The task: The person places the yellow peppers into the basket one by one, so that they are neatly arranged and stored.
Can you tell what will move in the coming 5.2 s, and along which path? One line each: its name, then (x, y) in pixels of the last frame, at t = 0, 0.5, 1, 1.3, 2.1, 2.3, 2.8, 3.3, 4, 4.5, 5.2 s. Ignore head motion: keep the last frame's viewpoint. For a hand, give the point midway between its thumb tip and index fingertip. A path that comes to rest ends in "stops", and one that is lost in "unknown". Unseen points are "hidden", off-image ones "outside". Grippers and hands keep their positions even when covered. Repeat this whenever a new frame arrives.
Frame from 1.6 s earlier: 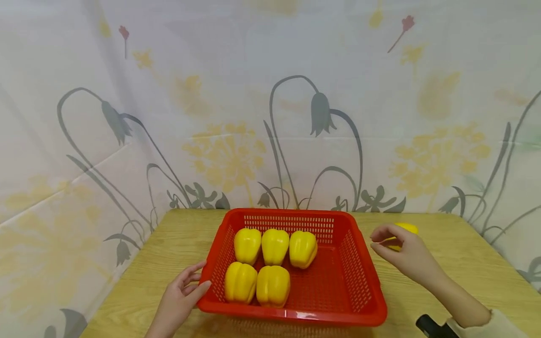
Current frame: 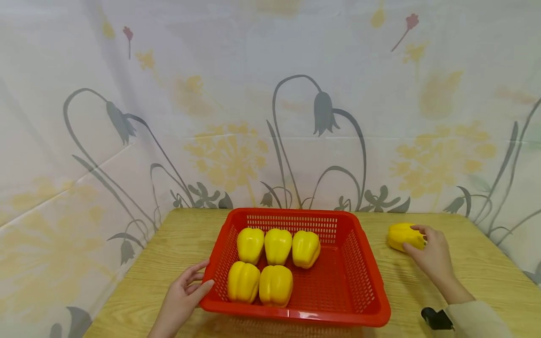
yellow bell pepper: (405, 237) (403, 237) (396, 247) (397, 250) (396, 240) (396, 237) (386, 235) (369, 237) (336, 241) (312, 250) (303, 270)
right hand: (409, 235) (402, 230) (389, 243) (391, 250) (391, 241) (390, 238) (381, 237) (364, 239) (333, 243) (309, 253) (301, 273)

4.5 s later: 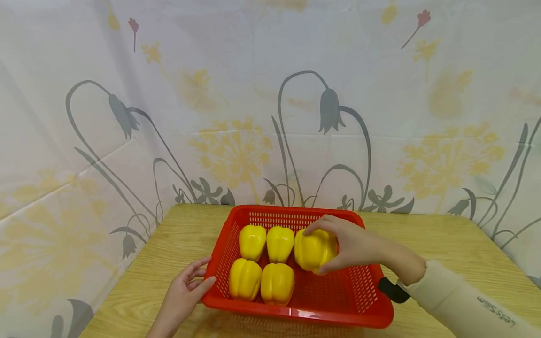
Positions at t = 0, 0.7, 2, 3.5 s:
yellow bell pepper: (315, 250) (305, 269) (312, 288) (314, 289)
right hand: (312, 252) (303, 272) (310, 286) (334, 242)

